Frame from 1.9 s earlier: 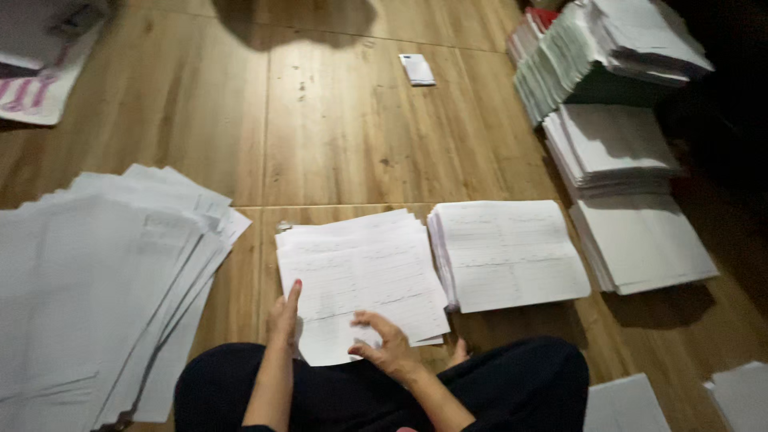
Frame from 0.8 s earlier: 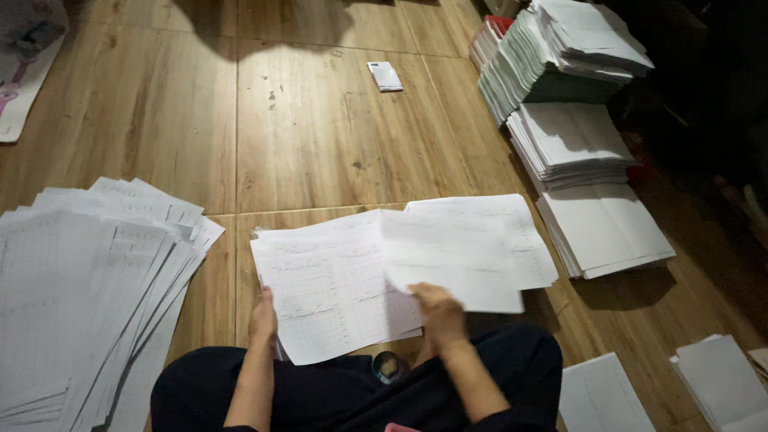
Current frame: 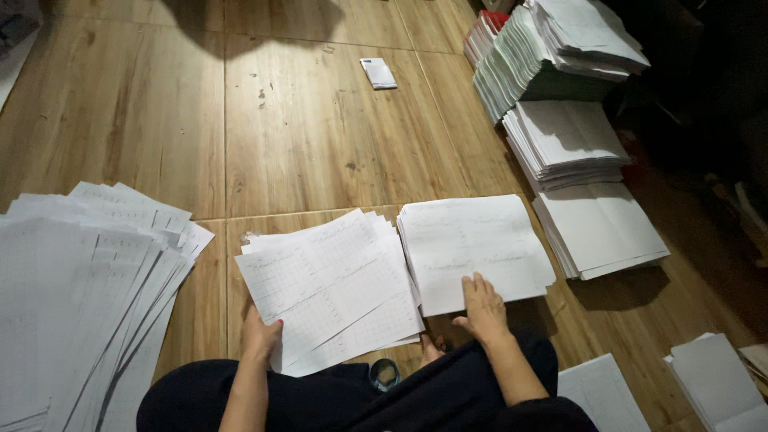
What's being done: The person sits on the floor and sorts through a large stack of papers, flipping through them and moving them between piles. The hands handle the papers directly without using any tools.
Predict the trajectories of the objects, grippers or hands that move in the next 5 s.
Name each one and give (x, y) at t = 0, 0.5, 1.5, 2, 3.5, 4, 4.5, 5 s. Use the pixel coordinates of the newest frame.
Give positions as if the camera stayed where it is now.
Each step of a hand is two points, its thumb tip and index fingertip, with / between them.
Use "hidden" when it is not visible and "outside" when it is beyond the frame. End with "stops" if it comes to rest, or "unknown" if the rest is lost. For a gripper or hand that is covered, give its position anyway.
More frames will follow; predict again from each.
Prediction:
printed white sheet: (475, 252) (449, 257) (330, 295) (303, 303) hidden hidden hidden hidden
printed white sheet: hidden hidden (473, 262) (391, 270) hidden hidden hidden hidden
printed white sheet: hidden hidden hidden hidden (365, 287) (329, 301) (330, 301) hidden
printed white sheet: hidden hidden hidden hidden (480, 250) (480, 250) (468, 257) (335, 300)
left hand: (280, 327)/(269, 312) (265, 315)/(261, 301) (284, 317)/(271, 311) (234, 299)/(274, 305) (245, 299)/(252, 295) (273, 325)/(265, 316) stops
right hand: (456, 329)/(467, 287) (443, 303)/(431, 292) (456, 334)/(458, 299) (366, 330)/(354, 315) (344, 351)/(334, 339) (428, 323)/(456, 271) (451, 309)/(442, 300) (304, 375)/(300, 355)

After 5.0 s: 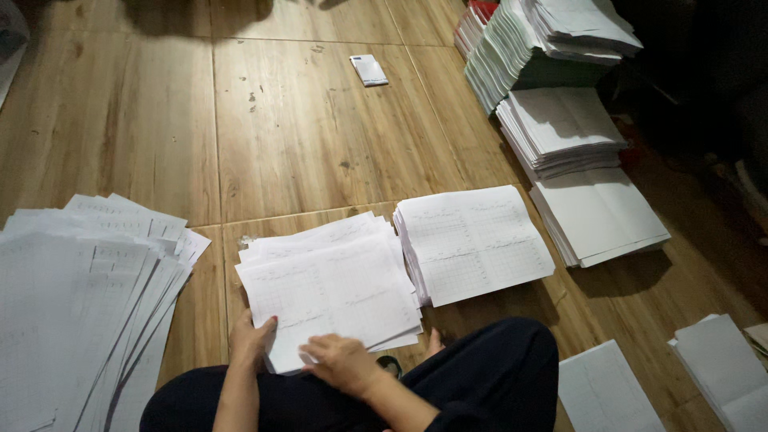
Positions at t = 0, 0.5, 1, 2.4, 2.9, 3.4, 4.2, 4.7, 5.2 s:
loose bundle of printed sheets: (330, 294) (330, 294) (330, 294) (330, 294) (330, 294) (330, 297) (300, 294) (331, 263) (324, 273)
printed white sheet: (330, 300) (300, 309) (300, 309) hidden hidden hidden hidden hidden hidden
printed white sheet: (474, 244) (475, 246) (387, 273) hidden hidden hidden hidden hidden hidden
printed white sheet: hidden hidden hidden (472, 246) (439, 260) (331, 300) hidden hidden hidden
left hand: (277, 324)/(268, 318) (278, 324)/(271, 314) (244, 304)/(260, 327) (273, 318)/(269, 314) (252, 303)/(263, 315) (276, 313)/(274, 320) (228, 328)/(232, 315) (250, 310)/(248, 301) (256, 314)/(248, 300)
right hand: (307, 376)/(302, 356) (457, 317)/(456, 292) (343, 355)/(342, 328) (461, 313)/(455, 300) (428, 307)/(412, 295) (322, 370)/(318, 369) (389, 289)/(388, 276) (396, 277)/(405, 254) (391, 286)/(395, 268)

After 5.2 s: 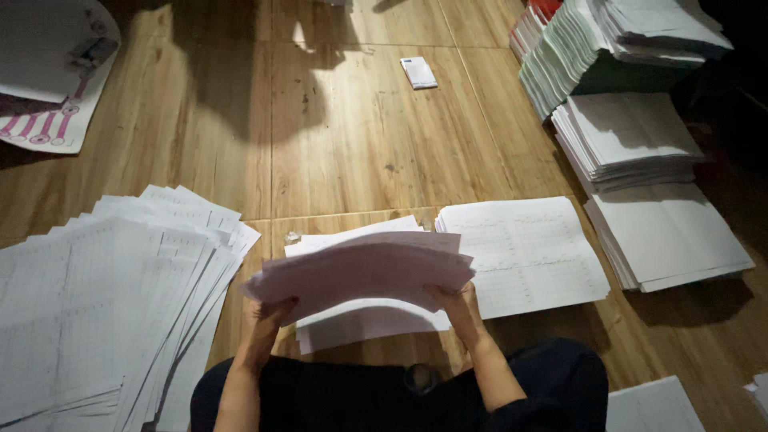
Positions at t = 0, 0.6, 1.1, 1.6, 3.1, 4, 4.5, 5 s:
loose bundle of printed sheets: (362, 274) (356, 282) (337, 265) hidden (122, 310) stops
printed white sheet: (523, 257) (523, 257) (523, 257) (524, 254) (367, 292) (367, 292) hidden hidden
printed white sheet: hidden hidden hidden hidden (521, 252) (518, 255) (407, 276) (368, 296)
left hand: (296, 307)/(289, 293) (291, 308)/(285, 295) (267, 304)/(266, 292) unknown
right hand: (427, 292)/(433, 274) (428, 296)/(432, 286) (431, 277)/(432, 268) (496, 337)/(502, 290) (414, 389)/(429, 377) (495, 321)/(491, 313) (376, 341)/(369, 332) (484, 336)/(501, 295)

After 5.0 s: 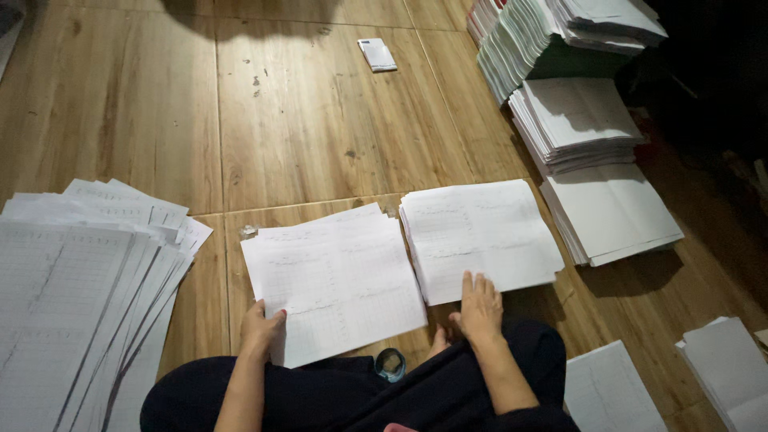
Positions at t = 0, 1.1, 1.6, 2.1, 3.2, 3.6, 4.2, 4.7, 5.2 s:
printed white sheet: (480, 242) (332, 286) (298, 293) hidden hidden hidden hidden hidden hidden
printed white sheet: hidden (478, 234) (387, 273) (336, 298) hidden hidden hidden hidden hidden
printed white sheet: hidden hidden (485, 233) (485, 233) (331, 296) (330, 293) hidden hidden hidden
printed white sheet: hidden hidden hidden hidden (481, 236) (461, 248) (335, 293) (335, 294) hidden
printed white sheet: hidden hidden hidden hidden hidden hidden (484, 236) (467, 250) (350, 283)
left hand: (284, 317)/(280, 308) (286, 311)/(270, 304) (248, 292)/(268, 309) (279, 313)/(271, 306) (282, 310)/(268, 306) (285, 307)/(272, 304) (282, 316)/(274, 306) (282, 314)/(273, 306) (259, 294)/(271, 315)
right hand: (453, 320)/(468, 279) (448, 313)/(467, 268) (355, 335)/(353, 322) (444, 310)/(467, 261) (383, 319)/(393, 287) (444, 306)/(445, 285) (343, 359)/(336, 331) (451, 313)/(455, 285) (346, 348)/(333, 335)

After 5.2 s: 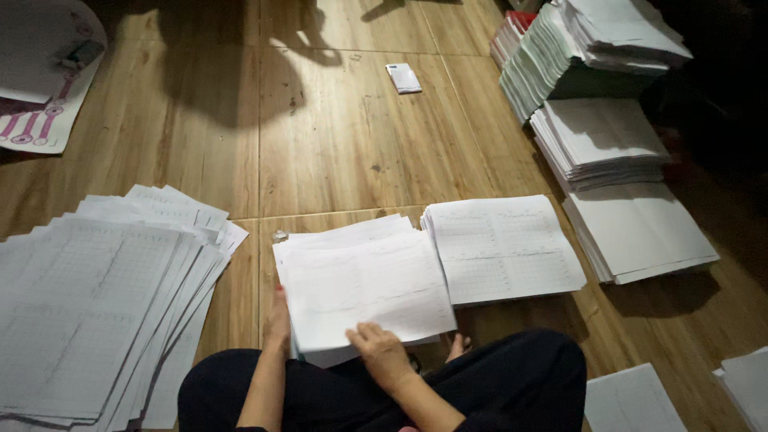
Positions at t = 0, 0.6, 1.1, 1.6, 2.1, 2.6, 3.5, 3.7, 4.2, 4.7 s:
printed white sheet: (370, 290) (353, 296) (353, 296) hidden hidden hidden hidden hidden hidden hidden
printed white sheet: (504, 248) (499, 257) (460, 265) (360, 296) (358, 294) (358, 294) hidden hidden hidden hidden
printed white sheet: hidden hidden hidden (503, 252) (515, 244) (501, 259) (355, 295) (358, 296) (358, 296) hidden
printed white sheet: hidden hidden hidden hidden hidden hidden (503, 248) (503, 248) (502, 254) (364, 275)
left hand: (285, 298)/(295, 320) (304, 320)/(296, 313) (294, 311)/(296, 312) (307, 321)/(300, 313) (305, 320)/(299, 311) (304, 320)/(301, 312) (304, 319)/(295, 311) (304, 317)/(290, 306) (305, 316)/(296, 310) (284, 300)/(291, 309)
right hand: (364, 352)/(352, 340) (481, 337)/(490, 296) (449, 313)/(439, 305) (368, 354)/(363, 343) (489, 327)/(510, 284) (487, 319)/(489, 307) (412, 322)/(418, 288) (481, 325)/(494, 278) (500, 307)/(491, 304) (368, 343)/(361, 339)

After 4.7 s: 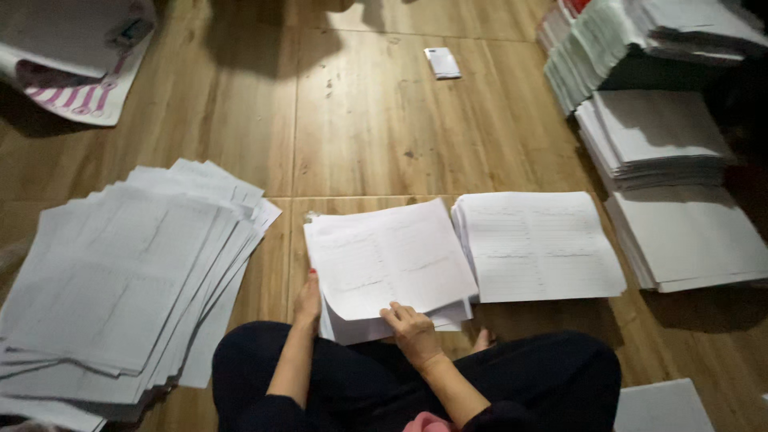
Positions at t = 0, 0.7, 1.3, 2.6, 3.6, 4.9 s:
printed white sheet: (394, 258) (390, 279) (381, 277) hidden hidden hidden
printed white sheet: (540, 245) (540, 245) (538, 253) (384, 278) hidden hidden
printed white sheet: hidden hidden hidden (541, 246) (541, 245) (381, 278)
left hand: (314, 276)/(319, 285) (317, 278)/(326, 290) (319, 274)/(322, 283) (333, 286)/(319, 285) stops
right hand: (393, 325)/(387, 320) (378, 334)/(375, 326) (525, 321)/(531, 292) (533, 321)/(541, 280) (536, 286)/(540, 285) (521, 292)/(521, 289)

